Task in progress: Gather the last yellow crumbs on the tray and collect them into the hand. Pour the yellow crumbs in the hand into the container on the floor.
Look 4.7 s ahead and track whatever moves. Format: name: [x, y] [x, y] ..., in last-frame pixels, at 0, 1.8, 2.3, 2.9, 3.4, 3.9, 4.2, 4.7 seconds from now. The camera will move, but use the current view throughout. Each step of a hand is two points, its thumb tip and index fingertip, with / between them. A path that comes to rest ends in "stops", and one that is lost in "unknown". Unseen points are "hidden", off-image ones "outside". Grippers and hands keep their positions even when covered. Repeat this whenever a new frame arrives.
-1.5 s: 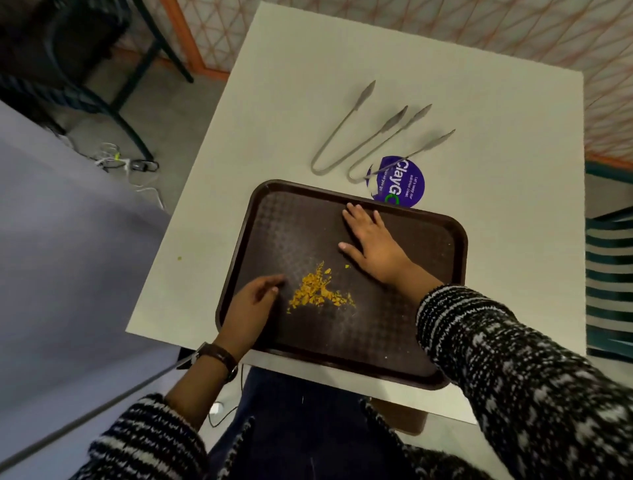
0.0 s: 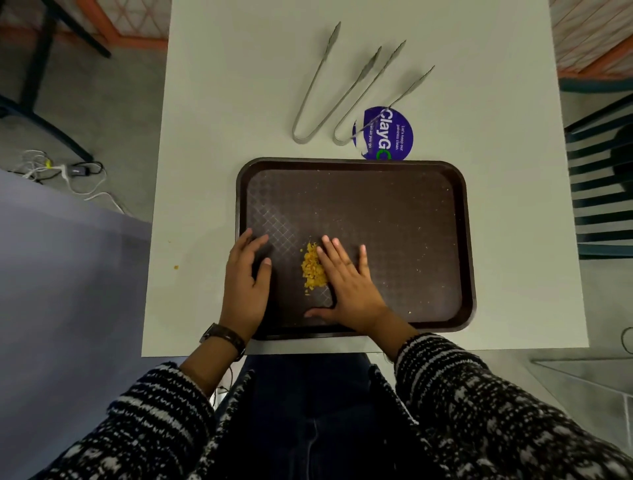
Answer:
left hand: [265, 257]/[266, 234] [410, 276]/[398, 243] [550, 391]/[547, 366] [448, 347]/[443, 345] [432, 332]/[430, 334] [432, 338]/[421, 340] [481, 380]/[491, 385] [420, 373]/[424, 346]
right hand: [303, 310]/[320, 244] [425, 274]/[387, 255] unknown

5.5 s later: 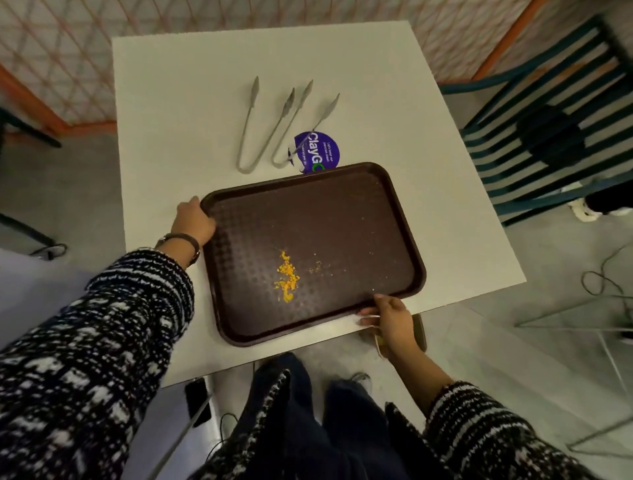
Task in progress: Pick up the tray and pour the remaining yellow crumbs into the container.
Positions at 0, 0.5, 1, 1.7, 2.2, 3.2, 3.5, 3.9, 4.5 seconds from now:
brown plastic tray: [312, 252] [345, 317] [524, 456] [483, 419] [458, 372] [434, 357] [447, 357] [432, 359] [464, 378]
yellow crumbs: [287, 278] [306, 336] [425, 394] [425, 374] [416, 346] [384, 332] stops
left hand: [214, 220]/[205, 210] [265, 252]/[275, 236] [472, 326]/[476, 297] [447, 469]/[413, 449] [425, 435]/[412, 434] [418, 404]/[420, 398] [431, 412]/[418, 413] [424, 403]/[415, 397] [434, 412]/[416, 413]
right hand: [378, 295]/[371, 299] [445, 318]/[457, 308] outside outside [471, 419]/[470, 404] [457, 352]/[456, 339] [484, 366]/[484, 338] [453, 351]/[454, 342] [502, 373]/[507, 341]

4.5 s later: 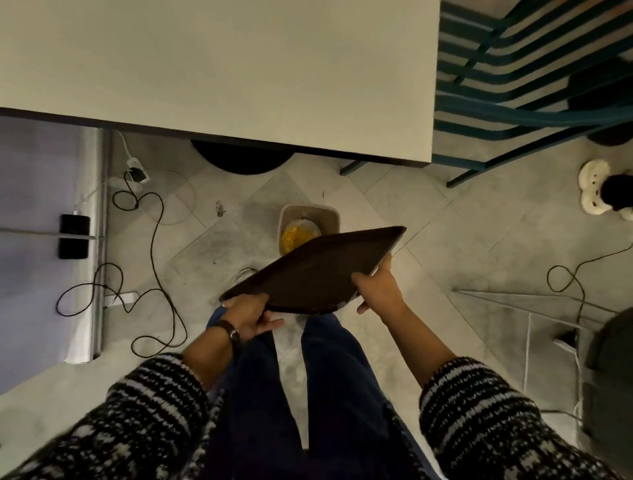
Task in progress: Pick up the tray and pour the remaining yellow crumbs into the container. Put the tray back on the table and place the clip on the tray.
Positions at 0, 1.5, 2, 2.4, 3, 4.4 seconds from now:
brown plastic tray: [315, 272] [189, 130] [264, 78] outside outside outside
left hand: [265, 297]/[254, 297] outside [78, 64]/[84, 24] outside outside outside
right hand: [352, 274]/[383, 246] [366, 192]/[356, 191] [399, 146]/[397, 144] [422, 36]/[423, 38] [419, 28]/[426, 34] outside

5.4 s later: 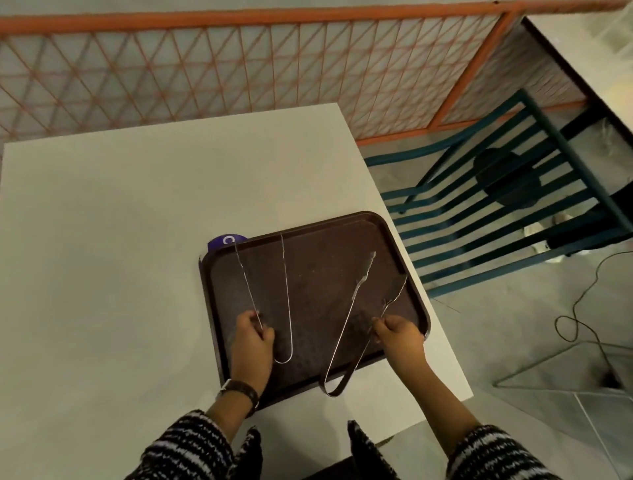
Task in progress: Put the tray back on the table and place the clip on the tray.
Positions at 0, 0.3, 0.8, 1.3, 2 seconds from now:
metal tongs: [269, 300] [282, 303] [279, 313] stops
metal tongs: [361, 325] [377, 337] [384, 335] [380, 334] [364, 290]
left hand: [266, 325]/[258, 312] [284, 329]/[271, 315] [279, 338]/[262, 316] [273, 340]/[256, 317] [241, 335]/[229, 317]
right hand: [375, 319]/[371, 337] [393, 331]/[391, 349] [398, 330]/[396, 347] [393, 327]/[399, 349] [372, 270]/[375, 281]

